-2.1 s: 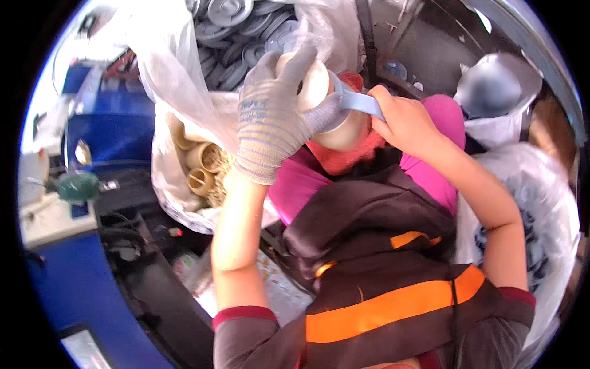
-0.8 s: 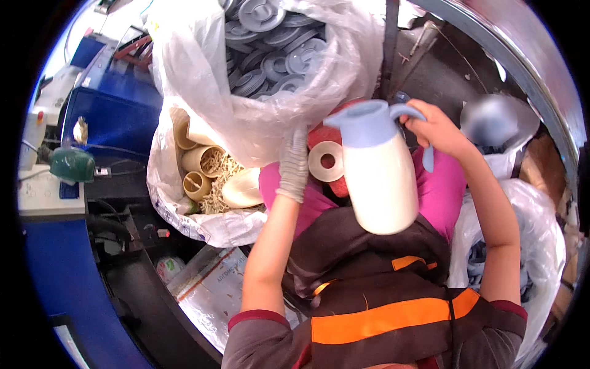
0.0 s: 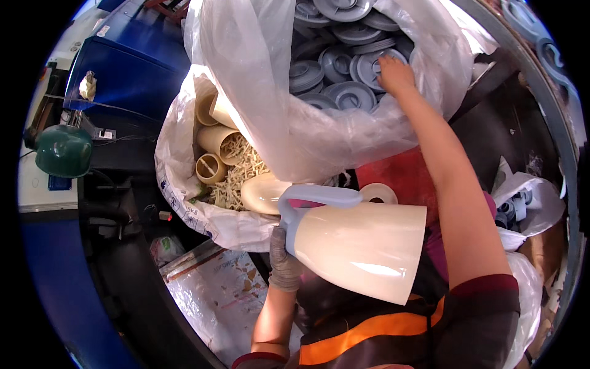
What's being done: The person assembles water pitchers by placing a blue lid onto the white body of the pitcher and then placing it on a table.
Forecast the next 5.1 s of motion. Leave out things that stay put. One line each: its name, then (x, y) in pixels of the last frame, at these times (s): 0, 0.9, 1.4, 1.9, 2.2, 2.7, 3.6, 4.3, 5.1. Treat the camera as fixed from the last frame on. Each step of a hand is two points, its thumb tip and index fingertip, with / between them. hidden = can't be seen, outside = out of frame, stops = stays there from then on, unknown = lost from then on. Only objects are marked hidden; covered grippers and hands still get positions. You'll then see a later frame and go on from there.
cream pitcher with blue handle: (355, 247) (345, 225) (331, 195) (356, 215) (375, 222) (536, 248) hidden hidden hidden
round blue-grey base cap: (378, 69) (377, 70) (394, 159) (431, 246) (449, 228) hidden hidden hidden hidden
clear plastic bag of round caps: (327, 88) (327, 88) (327, 88) (327, 88) (327, 88) (327, 88) (336, 57) (324, 93) (331, 167)
round blue-grey base cap: hidden hidden hidden hidden hidden hidden hidden (381, 154) (411, 179)
left hand: (273, 229)/(297, 212) (268, 219)/(295, 201) (264, 213)/(286, 192) (294, 216)/(319, 203) (279, 244)/(287, 209) (332, 227)/(341, 202) (323, 60)/(307, 27) (200, 154)/(206, 141) (341, 214)/(343, 204)
right hand: (379, 75)/(380, 58) (377, 77)/(386, 61) (416, 182)/(398, 126) (439, 265)/(444, 222) (438, 204)/(427, 204) unknown

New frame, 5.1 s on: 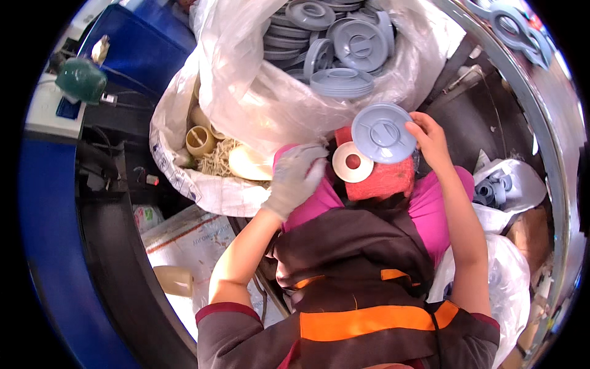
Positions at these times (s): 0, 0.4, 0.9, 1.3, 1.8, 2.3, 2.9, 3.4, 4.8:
round blue-grey base cap: (383, 133) (339, 49) stops
cream pitcher body: (172, 281) (172, 281) (216, 276) (168, 269) (350, 261) (351, 271) (358, 275) (362, 274) (392, 256)
thin cream plastic sprue: hidden (224, 257) (240, 278) (185, 214) (336, 247) (312, 234) (318, 250) hidden hidden
left hand: (320, 162)/(322, 154) (204, 233)/(193, 231) (238, 264)/(232, 252) (174, 228)/(166, 205) (318, 244)/(326, 231) (332, 253)/(322, 248) (339, 266)/(337, 264) (329, 237)/(325, 254) (371, 222)/(377, 213)
right hand: (409, 125)/(408, 120) (413, 73)/(403, 68) (407, 132)/(401, 125) (365, 173)/(360, 164) (381, 270)/(345, 186) (366, 266)/(367, 234) (370, 282)/(375, 258) (391, 280)/(397, 263) (421, 221)/(415, 223)

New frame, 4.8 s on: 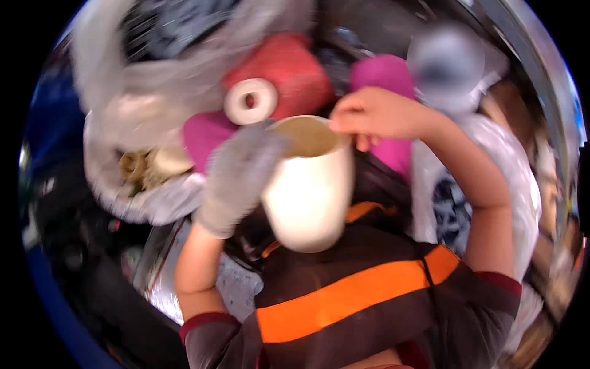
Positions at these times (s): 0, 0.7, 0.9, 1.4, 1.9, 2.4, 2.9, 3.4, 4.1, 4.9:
cream pitcher body: (309, 184) (303, 193) (302, 194) (309, 194) (284, 209) (298, 185) (302, 192) (304, 199) (299, 202) (308, 211)
blue pitcher lid with spout and handle: hidden hidden (464, 164) (351, 102) (317, 121) (292, 83) (292, 101) (289, 126) (274, 135) (299, 144)
left hand: (273, 156)/(275, 143) (274, 136)/(285, 128) (273, 136)/(286, 129) (298, 119)/(320, 112) (252, 151)/(267, 131) (260, 139)/(274, 118) (260, 134)/(286, 111) (264, 142)/(295, 113) (253, 149)/(280, 122) (283, 160)/(299, 127)
right hand: (340, 125)/(339, 131) (424, 196)/(430, 190) (467, 177)/(477, 165) (382, 106)/(393, 63) (329, 129)/(303, 82) (332, 73)/(323, 63) (325, 84)/(323, 89) (325, 110)/(323, 101) (301, 118)/(304, 109) (332, 140)/(341, 139)

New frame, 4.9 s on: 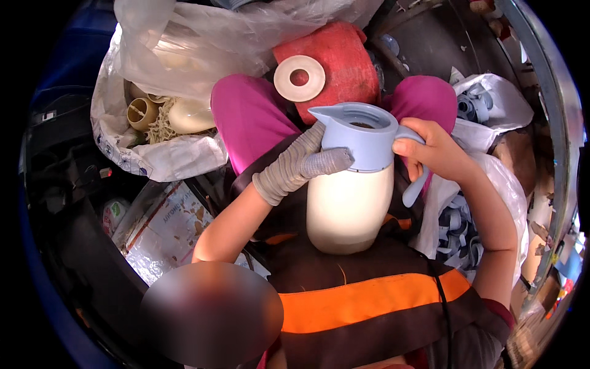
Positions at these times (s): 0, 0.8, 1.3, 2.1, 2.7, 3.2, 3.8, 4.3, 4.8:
white ring-shaped roll: (300, 77) outside (350, 2) outside (296, 65) stops
round blue-grey base cap: outside outside outside outside outside outside outside (313, 81) hidden
cream pitcher body: (348, 205) (337, 68) (339, 74) (357, 79) (347, 112) (240, 105) (235, 105) (247, 112) (281, 125)
blue pitcher lid with spout and handle: (360, 137) (354, 19) (346, 44) (356, 16) (281, 83) (169, 127) (174, 140) (189, 135) (197, 141)
left hand: (350, 147)/(362, 120) outside (367, 24)/outside (340, 1)/outside (286, 75)/(281, 76) (155, 127)/(173, 107) (160, 141)/(179, 121) (175, 127)/(196, 111) (199, 155)/(182, 163)
right hand: (394, 144)/(394, 145) (393, 53)/(397, 41) (384, 71)/(391, 53) (411, 48)/(414, 35) (313, 49)/(303, 30) outside outside (321, 105)/(308, 40) (335, 73)/(326, 86)

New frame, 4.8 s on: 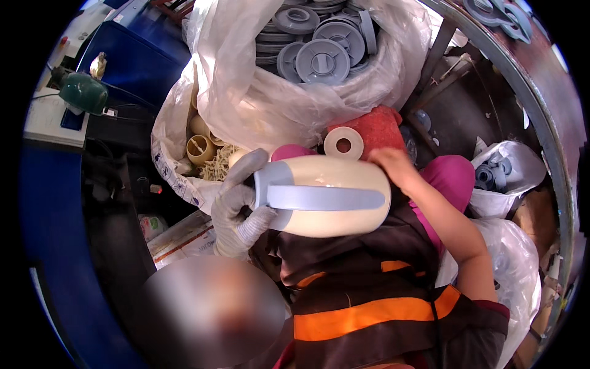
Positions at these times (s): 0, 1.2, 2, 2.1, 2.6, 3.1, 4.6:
cream pitcher body: hidden (178, 275) (189, 223) (227, 224) (346, 260) (342, 253) (373, 251)
thin cream plastic sprue: hidden (174, 274) (170, 235) (203, 227) (335, 237) (244, 174) hidden
left hand: (276, 205)/(259, 207) (224, 229)/(210, 226) (206, 226)/(161, 200) (250, 232)/(201, 179) (356, 262)/(357, 235) (262, 172)/(263, 176) (379, 197)/(392, 184)
right hand: (373, 155)/(365, 164) (495, 95)/(501, 81) (335, 192)/(336, 149) (297, 243)/(277, 175) (368, 269)/(338, 203) (363, 249)/(365, 222) (430, 132)/(413, 140)

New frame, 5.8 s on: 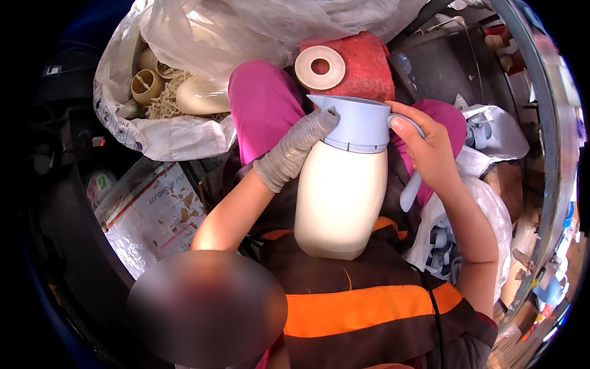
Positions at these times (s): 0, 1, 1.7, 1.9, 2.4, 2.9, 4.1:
white ring-shaped roll: (320, 67) (332, 68) (416, 31) (424, 13) (421, 40) (314, 49) hidden
cream pitcher body: (339, 201) (377, 189) (376, 92) (364, 87) (370, 98) (394, 97) (282, 64)
blue pitcher lid with spout and handle: (355, 123) (431, 126) (394, 65) (375, 55) (389, 73) (421, 34) (205, 83)
round blue-grey base cap: outside outside outside outside outside outside (367, 27)
left hand: (333, 107)/(362, 111) (345, 83)/(332, 45) (412, 60)/(433, 7) (427, 42)/outside (420, 72)/(441, 24) (323, 54)/(314, 35) (191, 69)/(216, 60)
right hand: (394, 120)/(389, 110) (474, 146)/(465, 166) (412, 101)/(423, 87) (408, 97)/(419, 92) (403, 102)/(417, 93) (458, 71)/(450, 73) (374, 45)/(370, 5)

